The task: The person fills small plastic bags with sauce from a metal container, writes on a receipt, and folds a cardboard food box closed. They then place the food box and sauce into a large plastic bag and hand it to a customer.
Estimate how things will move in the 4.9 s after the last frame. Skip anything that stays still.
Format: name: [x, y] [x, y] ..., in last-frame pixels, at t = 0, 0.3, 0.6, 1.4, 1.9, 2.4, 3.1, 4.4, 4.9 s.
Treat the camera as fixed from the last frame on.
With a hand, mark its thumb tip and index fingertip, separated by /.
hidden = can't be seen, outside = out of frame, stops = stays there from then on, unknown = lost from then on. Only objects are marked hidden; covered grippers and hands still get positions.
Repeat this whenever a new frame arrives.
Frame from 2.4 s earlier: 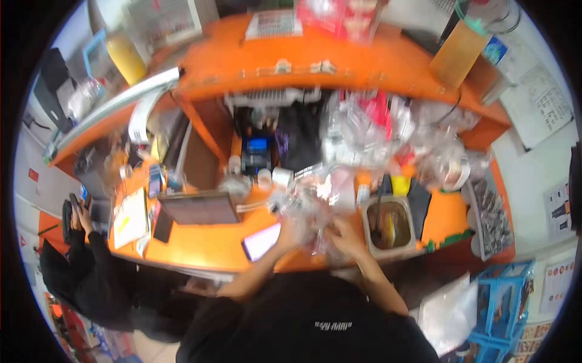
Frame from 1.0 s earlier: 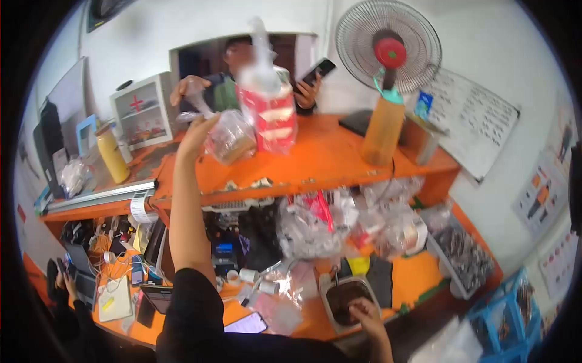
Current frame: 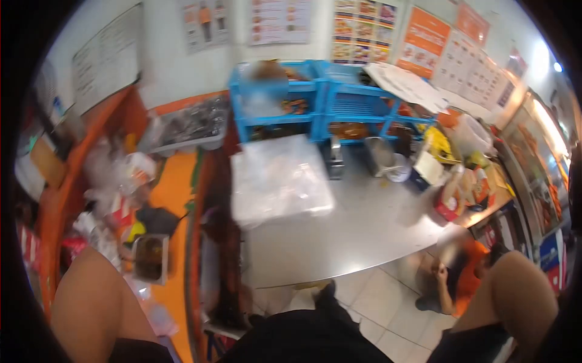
red and white cardboard meal box: [451, 201] [451, 201] [451, 201] [451, 198] [407, 210] [389, 213] stops
white paper receipt: hidden hidden hidden [393, 191] [333, 228] [326, 240] [336, 238] stops
slim pen: hidden [335, 194] [335, 194] [335, 194] [335, 194] [335, 194] hidden [361, 232] [353, 237]

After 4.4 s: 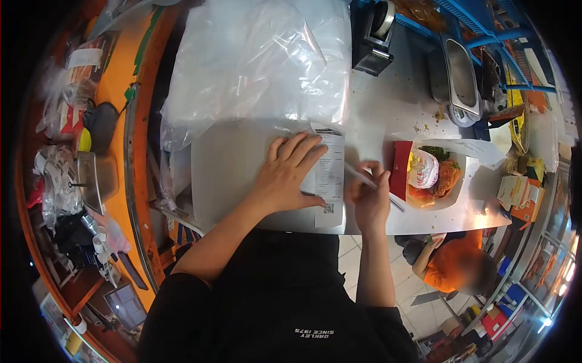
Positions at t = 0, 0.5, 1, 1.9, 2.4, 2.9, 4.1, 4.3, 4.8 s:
slim pen: [374, 186] [358, 182] [354, 192] [354, 195] [347, 201] [351, 205] [375, 192] hidden hidden
right hand: [383, 170]/[365, 171] [342, 163]/[343, 169] [339, 171]/[344, 177] [339, 173]/[344, 182] [335, 181]/[341, 190] [339, 186]/[344, 195] [372, 186]/[373, 184] [452, 215]/[452, 208] [510, 190]/[515, 194]

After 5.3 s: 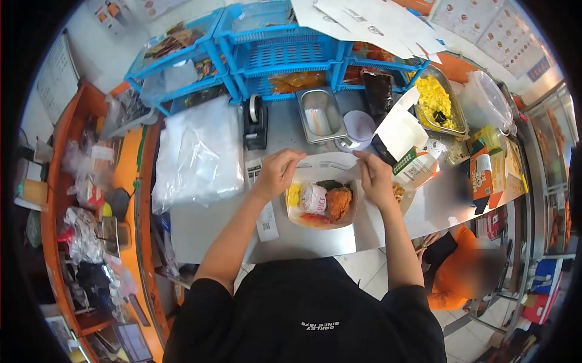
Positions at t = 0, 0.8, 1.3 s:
left hand: [296, 157]/[299, 155] [303, 176]/[311, 168] [293, 207]/[275, 193]
right hand: [360, 162]/[357, 156] [359, 180]/[355, 173] [346, 210]/[367, 194]

